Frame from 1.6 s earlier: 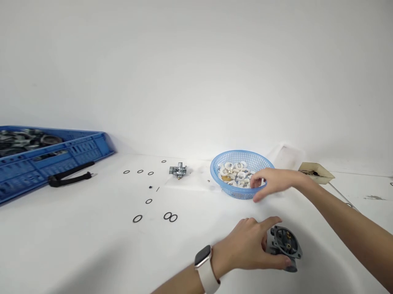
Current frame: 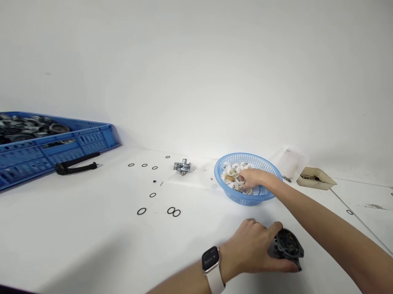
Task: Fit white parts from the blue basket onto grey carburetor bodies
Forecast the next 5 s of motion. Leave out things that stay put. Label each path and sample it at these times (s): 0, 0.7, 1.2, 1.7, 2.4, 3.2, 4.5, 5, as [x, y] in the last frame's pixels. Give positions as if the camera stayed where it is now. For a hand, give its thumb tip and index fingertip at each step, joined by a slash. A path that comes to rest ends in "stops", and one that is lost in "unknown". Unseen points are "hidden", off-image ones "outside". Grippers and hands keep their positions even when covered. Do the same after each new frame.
yellowish plastic float: hidden [288, 216] [291, 225] [291, 228] [287, 240] [283, 248] [286, 241] [286, 242]
left hand: [298, 276]/[276, 235] [291, 246]/[275, 228] [286, 235]/[284, 230] [278, 229]/[287, 225] [278, 257]/[290, 228] [291, 273]/[284, 237] [286, 245]/[287, 236] [285, 245]/[284, 237]
right hand: [244, 191]/[243, 183] [286, 215]/[280, 212] [295, 226]/[290, 221] [295, 234]/[297, 238] [308, 215]/[303, 216] [282, 178]/[283, 174] [292, 228]/[289, 229] [291, 231]/[286, 231]

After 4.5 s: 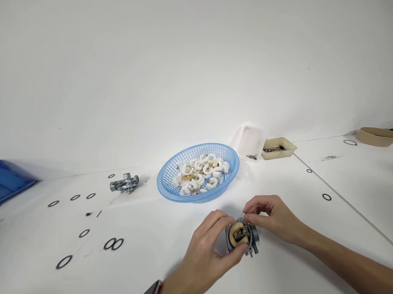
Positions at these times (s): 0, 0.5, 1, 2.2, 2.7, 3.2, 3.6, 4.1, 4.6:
grey carburetor body: [243, 237] [243, 237] [242, 238] [331, 163] [326, 164] [337, 167] stops
grey carburetor body: [125, 184] [125, 184] [125, 184] [125, 184] [128, 182] [130, 181] [136, 199] [251, 243] [247, 226]
yellowish plastic float: [238, 234] [239, 235] [238, 234] [333, 161] [335, 161] stops
left hand: [240, 238]/[239, 228] [239, 238]/[238, 229] [240, 239]/[239, 229] [225, 227]/[226, 224] [121, 172]/[120, 168] [134, 180]/[130, 173] [133, 192]/[142, 179] [261, 234]/[255, 223] [242, 209]/[248, 214]
right hand: [243, 218]/[243, 219] [244, 221]/[240, 221] [249, 239]/[245, 231] [320, 163]/[330, 161] [318, 152]/[336, 139] [293, 161]/[296, 148] [266, 195]/[259, 182] [255, 273]/[246, 238] [251, 247]/[245, 222]

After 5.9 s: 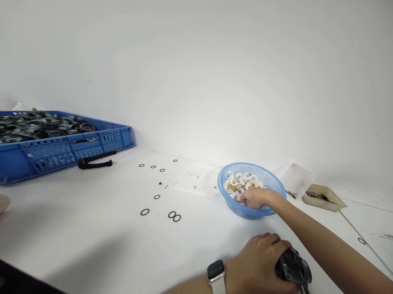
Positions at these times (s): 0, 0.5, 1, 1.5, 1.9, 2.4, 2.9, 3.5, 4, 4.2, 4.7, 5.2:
grey carburetor body: [294, 269] [294, 269] [305, 267] [299, 265] [296, 265] [298, 263] [297, 263] [296, 263] [296, 263] [296, 262] [299, 262] [306, 260]
white plastic float: hidden [250, 194] [292, 231] [288, 253] [289, 256] [291, 256] stops
left hand: [301, 288]/[294, 256] outside/[294, 252] [305, 256]/[293, 232] [291, 267]/[274, 254] [292, 273]/[286, 252] [290, 259]/[288, 259] [293, 277]/[293, 255] [294, 277]/[292, 255] [299, 278]/[294, 256] [299, 278]/[294, 257] [294, 274]/[293, 254] [293, 267]/[293, 253]
right hand: [253, 208]/[245, 210] [248, 197]/[255, 201] [293, 229]/[285, 229] [311, 211]/[302, 208] [307, 203]/[303, 204] [300, 195]/[296, 196] [297, 188]/[293, 190] [285, 192]/[286, 186] [285, 189]/[288, 185] [296, 187]/[293, 187] [298, 241]/[298, 244] [301, 240]/[301, 247]

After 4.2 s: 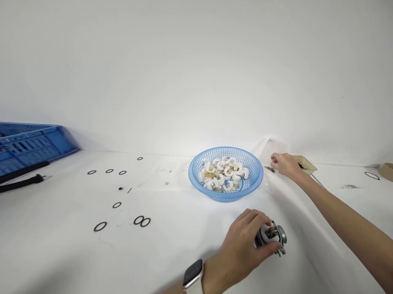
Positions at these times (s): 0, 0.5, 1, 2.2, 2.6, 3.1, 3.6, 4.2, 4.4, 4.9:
grey carburetor body: [271, 237] [273, 236] [275, 234] [278, 235] [278, 236] [277, 236] [278, 236] [290, 211] [307, 198] [316, 195]
white plastic float: [269, 234] [269, 233] [268, 233] [270, 233] [270, 234] [269, 234] [270, 234] [285, 208] [304, 195] [314, 191]
left hand: [276, 247]/[271, 231] [273, 244]/[270, 228] [271, 239]/[271, 227] [272, 238]/[273, 227] [272, 237]/[273, 227] [272, 239]/[274, 228] [276, 235]/[275, 226] [267, 230]/[269, 227] [271, 244]/[274, 245] [268, 247]/[270, 249]
right hand: [274, 162]/[272, 163] [275, 214]/[275, 216] [277, 214]/[277, 219] [274, 218]/[275, 221] [276, 224]/[271, 222] [281, 242]/[275, 231] [283, 268]/[262, 222] [285, 221]/[281, 207] [303, 203]/[300, 196] [310, 199]/[310, 194]

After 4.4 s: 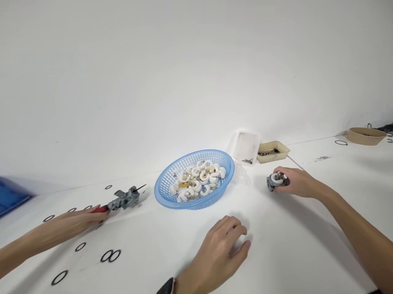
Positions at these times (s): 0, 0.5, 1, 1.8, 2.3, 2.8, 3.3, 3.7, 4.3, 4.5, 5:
grey carburetor body: [278, 181] [286, 176] [279, 181] stops
grey carburetor body: [125, 198] [125, 198] [125, 198] [125, 198] [118, 199] [126, 202] [252, 201] [251, 213] [245, 210] [247, 206] [249, 207]
white plastic float: [278, 178] [287, 172] stops
left hand: [245, 238]/[248, 238] [243, 242]/[245, 243] [245, 247]/[242, 248] [253, 249]/[247, 250] unknown
right hand: [277, 187]/[275, 180] [285, 180]/[285, 175] [280, 171]/[282, 162] [149, 214]/[148, 209] [114, 206]/[113, 200] [115, 217]/[112, 200] [245, 205]/[244, 193] [244, 208]/[242, 204] [238, 202]/[236, 200] [240, 198]/[237, 195] [250, 190]/[252, 185]

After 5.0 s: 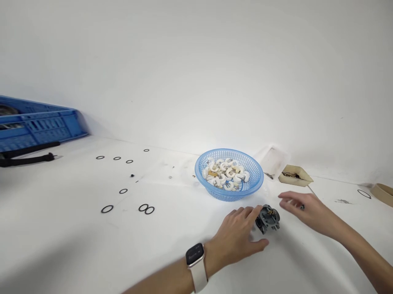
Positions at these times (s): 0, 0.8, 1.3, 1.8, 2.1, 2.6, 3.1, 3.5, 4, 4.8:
grey carburetor body: [268, 218] [266, 222] [266, 224] [265, 230] [264, 229] [267, 231] stops
white plastic float: hidden [238, 174] [252, 185] [266, 223] stops
small metal pin: hidden hidden hidden hidden hidden hidden hidden hidden [269, 195] [272, 219]
left hand: [265, 242]/[263, 208] [260, 239]/[262, 214] [257, 240]/[261, 216] [256, 245]/[264, 219] [263, 235]/[264, 221] [265, 235]/[264, 223] [265, 236]/[264, 223] [264, 233]/[265, 220] [262, 232]/[264, 222] [264, 229]/[265, 219]
right hand: [281, 202]/[277, 199] [235, 176]/[239, 176] [250, 188]/[255, 191] [274, 232]/[260, 221] [275, 239]/[261, 221] [269, 177]/[270, 175] [265, 177]/[266, 172] [267, 174]/[268, 170] [269, 188]/[269, 190] [272, 215]/[274, 218]

